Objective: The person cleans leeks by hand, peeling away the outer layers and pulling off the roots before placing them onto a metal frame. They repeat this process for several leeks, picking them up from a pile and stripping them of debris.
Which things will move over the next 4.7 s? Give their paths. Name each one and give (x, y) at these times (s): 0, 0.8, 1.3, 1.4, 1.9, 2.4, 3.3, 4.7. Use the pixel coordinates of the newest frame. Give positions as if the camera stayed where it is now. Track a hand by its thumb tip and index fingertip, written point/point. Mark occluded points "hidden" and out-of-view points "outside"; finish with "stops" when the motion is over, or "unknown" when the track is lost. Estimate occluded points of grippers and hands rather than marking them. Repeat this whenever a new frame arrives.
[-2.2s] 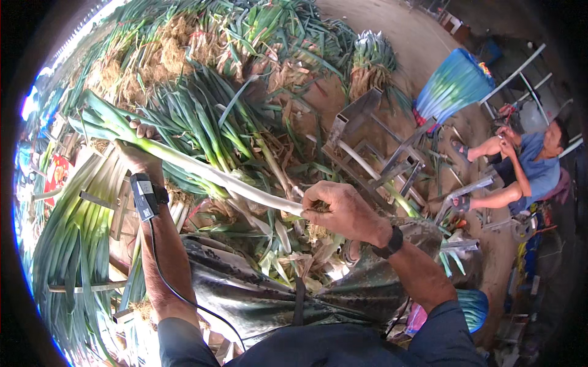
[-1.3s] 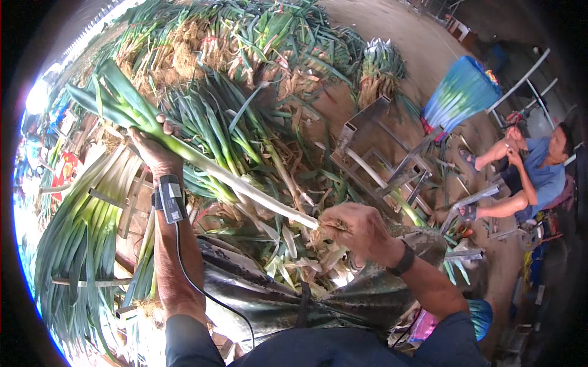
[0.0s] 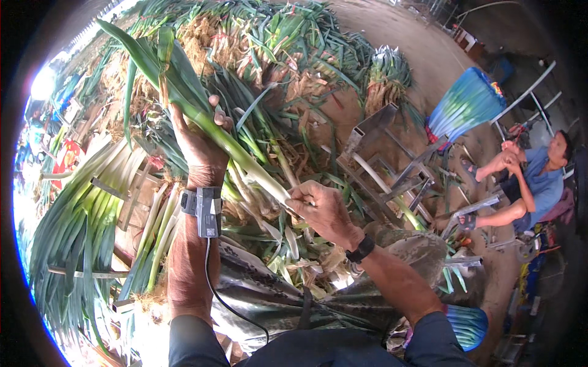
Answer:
leek with long white stalk: (223, 139) (241, 146) (242, 146) (246, 149) (256, 143) (291, 133) (302, 147) (312, 112)
left hand: (173, 104)/(199, 93) (195, 101)/(223, 99) (202, 102)/(226, 97) (204, 102)/(226, 98) (237, 104)/(259, 101) (276, 117)/(283, 119) (294, 135)/(303, 127) (286, 173)/(292, 171)
right hand: (290, 203)/(294, 198) (332, 145)/(326, 146) (285, 194)/(288, 190) (289, 191)/(290, 188) (364, 131)/(357, 129) (355, 126)/(358, 116) (310, 197)/(311, 206) (328, 168)/(309, 157)

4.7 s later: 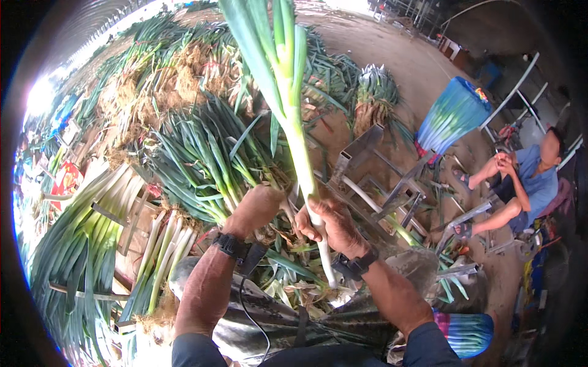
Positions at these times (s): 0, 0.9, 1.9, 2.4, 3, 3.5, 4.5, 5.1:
leek with long white stalk: (297, 142) (268, 152) (257, 156) (245, 153) (242, 157) (262, 160) (289, 150) (255, 138)
left hand: (278, 200)/(284, 198) (264, 151)/(274, 142) (246, 142)/(256, 136) (216, 136)/(227, 129) (214, 136)/(224, 129) (246, 142)/(260, 136) (286, 159)/(288, 152) (259, 149)/(262, 143)
right hand: (314, 195)/(297, 184) (294, 179)/(291, 176) (336, 155)/(329, 156) (309, 203)/(309, 199) (313, 192)/(312, 198) (341, 149)/(332, 158) (423, 78)/(419, 78) (308, 249)/(308, 245)

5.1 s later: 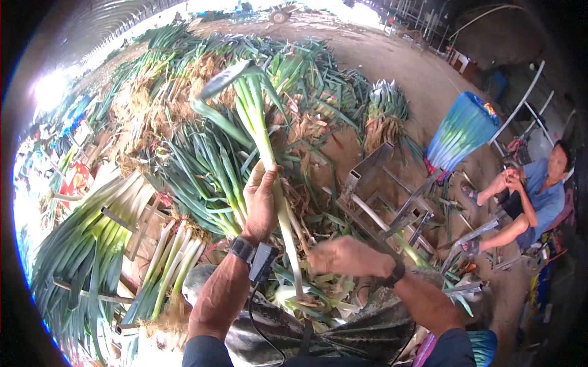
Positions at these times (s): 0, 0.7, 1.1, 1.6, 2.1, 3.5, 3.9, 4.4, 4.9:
leek with long white stalk: (266, 156) (348, 159) (247, 154) (224, 164) (333, 166) (403, 150) (380, 156) (366, 157) (413, 146)
left hand: (270, 167)/(274, 161) (303, 183)/(313, 199) (225, 148)/(239, 141) (200, 141)/(238, 127) (297, 184)/(308, 184) (334, 225)/(324, 227) (336, 210)/(336, 202) (331, 217)/(321, 217) (318, 250)/(319, 233)
right hand: (315, 267)/(316, 262) (345, 149)/(334, 147) (312, 249)/(309, 244) (319, 191)/(314, 179) (321, 166)/(316, 159) (381, 136)/(376, 139) (357, 152)/(347, 155) (343, 154)/(339, 157) (394, 128)/(387, 119)

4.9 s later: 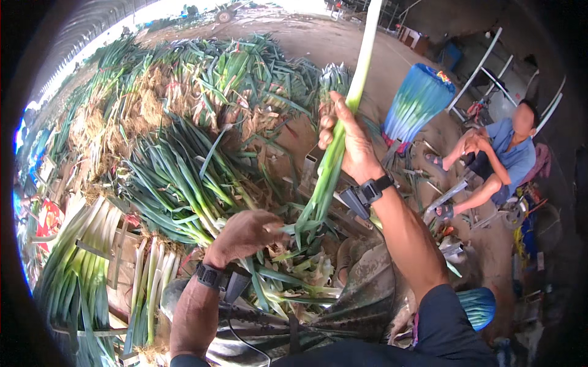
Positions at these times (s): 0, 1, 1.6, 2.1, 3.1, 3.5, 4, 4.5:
leek with long white stalk: (347, 115) (403, 114) (478, 124) (412, 211) (372, 218) (370, 209) stops
left hand: (284, 241)/(282, 223) (278, 235)/(276, 235) (287, 243)/(284, 237) (285, 250)/(283, 239) (292, 248)/(285, 240) (263, 197)/(265, 190) (265, 218)/(263, 223) (265, 230)/(266, 231)
right hand: (338, 105)/(331, 98) (394, 79)/(381, 77) (461, 117)/(464, 115) (408, 221)/(415, 212) (361, 213)/(363, 212) (382, 179)/(381, 179) (344, 175)/(335, 161) (328, 175)/(316, 171)

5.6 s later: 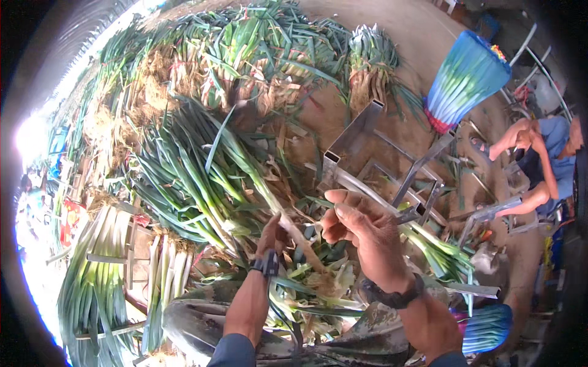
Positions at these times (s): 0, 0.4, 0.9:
leek with brownish outer skin: (266, 193) (270, 189) (284, 178)
left hand: (279, 212)/(289, 212) (282, 211)/(288, 203) (307, 252)/(314, 217)
right hand: (347, 207)/(332, 196) (331, 198)/(319, 187) (315, 188)/(303, 180)

